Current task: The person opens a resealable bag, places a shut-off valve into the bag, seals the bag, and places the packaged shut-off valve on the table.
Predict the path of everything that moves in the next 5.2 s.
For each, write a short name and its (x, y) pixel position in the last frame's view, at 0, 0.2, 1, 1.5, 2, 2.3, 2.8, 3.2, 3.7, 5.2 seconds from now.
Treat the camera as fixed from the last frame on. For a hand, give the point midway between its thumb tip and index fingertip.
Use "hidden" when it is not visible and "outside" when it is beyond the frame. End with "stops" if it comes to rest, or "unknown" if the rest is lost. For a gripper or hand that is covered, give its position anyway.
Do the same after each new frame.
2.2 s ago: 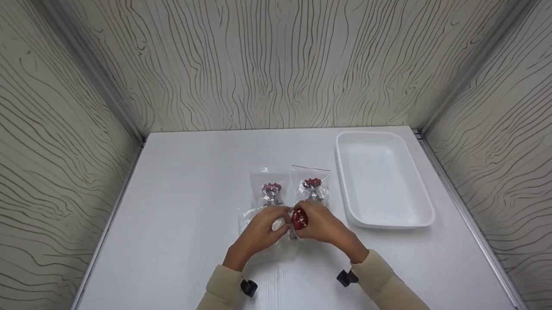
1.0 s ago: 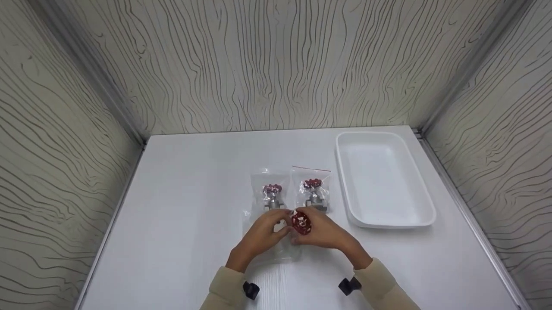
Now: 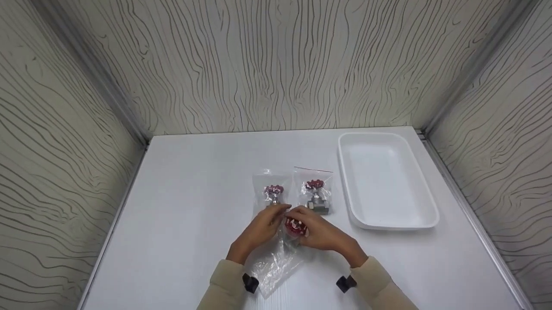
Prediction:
clear resealable plastic bag: (276, 252) (276, 253) (279, 252) (280, 253) (281, 253) (281, 252) (283, 248) (283, 245) (286, 238) (294, 214)
left hand: (294, 217) (295, 218) (292, 220) (291, 223) (289, 222) (287, 223) (283, 220) (280, 216) (278, 211) (276, 205)
right hand: (298, 235) (299, 234) (300, 234) (305, 231) (307, 229) (309, 226) (313, 225) (316, 221) (321, 213) (329, 200)

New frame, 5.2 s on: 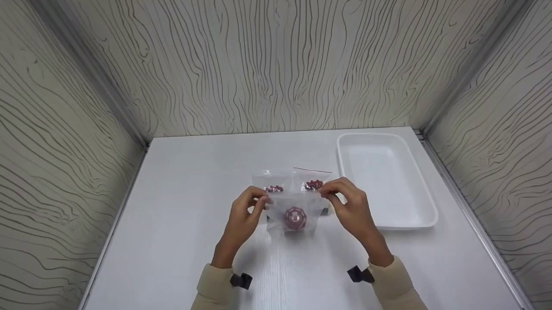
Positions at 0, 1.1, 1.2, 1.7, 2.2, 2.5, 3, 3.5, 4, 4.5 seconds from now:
left hand: (275, 205) (279, 203) (280, 203) (280, 203) (280, 204) (280, 204) (286, 206) (287, 208) (287, 207) (293, 210)
right hand: (328, 200) (278, 203) (279, 202) (282, 203) (281, 203) (283, 203) (291, 206) (289, 207) (297, 207) (296, 208)

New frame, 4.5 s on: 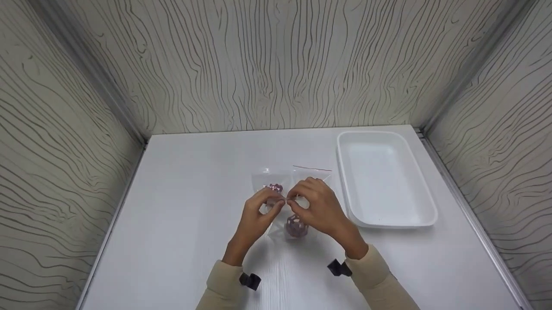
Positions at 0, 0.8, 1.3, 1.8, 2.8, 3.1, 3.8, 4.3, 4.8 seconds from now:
right hand: (295, 207) (298, 206) (296, 208) (300, 206) (308, 206) (307, 206) (312, 206) (316, 206) (320, 205)

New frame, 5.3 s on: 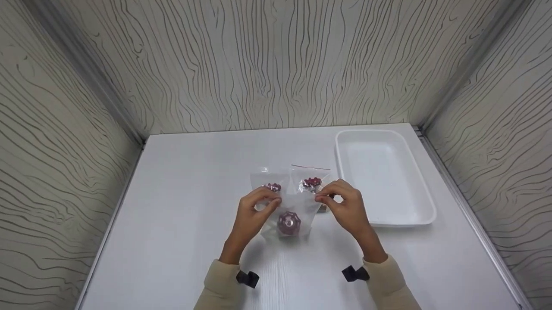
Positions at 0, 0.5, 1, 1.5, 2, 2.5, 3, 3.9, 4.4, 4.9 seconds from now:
shut-off valve with red handwheel: (289, 226) (289, 224) (289, 224) (288, 223) (287, 222) (286, 221) (285, 224) (271, 224) (261, 222) (251, 220)
clear resealable plastic bag: (289, 216) (289, 214) (289, 213) (289, 211) (287, 210) (286, 207) (285, 208) (270, 208) (261, 206) (251, 203)
left hand: (288, 207) (288, 206) (288, 204) (284, 202) (283, 216) (287, 223) (286, 225) (270, 220) (260, 216) (250, 212)
right hand: (324, 205) (320, 205) (310, 223) (300, 224) (300, 224) (298, 224) (297, 224) (283, 223) (274, 221) (265, 217)

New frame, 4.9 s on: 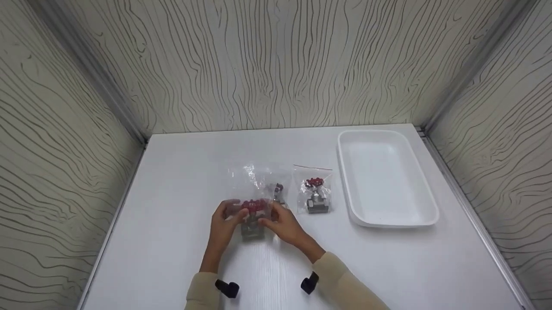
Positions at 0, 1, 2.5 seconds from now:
shut-off valve with red handwheel: (253, 220) (238, 216) hidden
clear resealable plastic bag: (253, 202) (236, 198) hidden
left hand: (252, 212) (234, 207) unknown
right hand: (267, 217) (254, 214) unknown

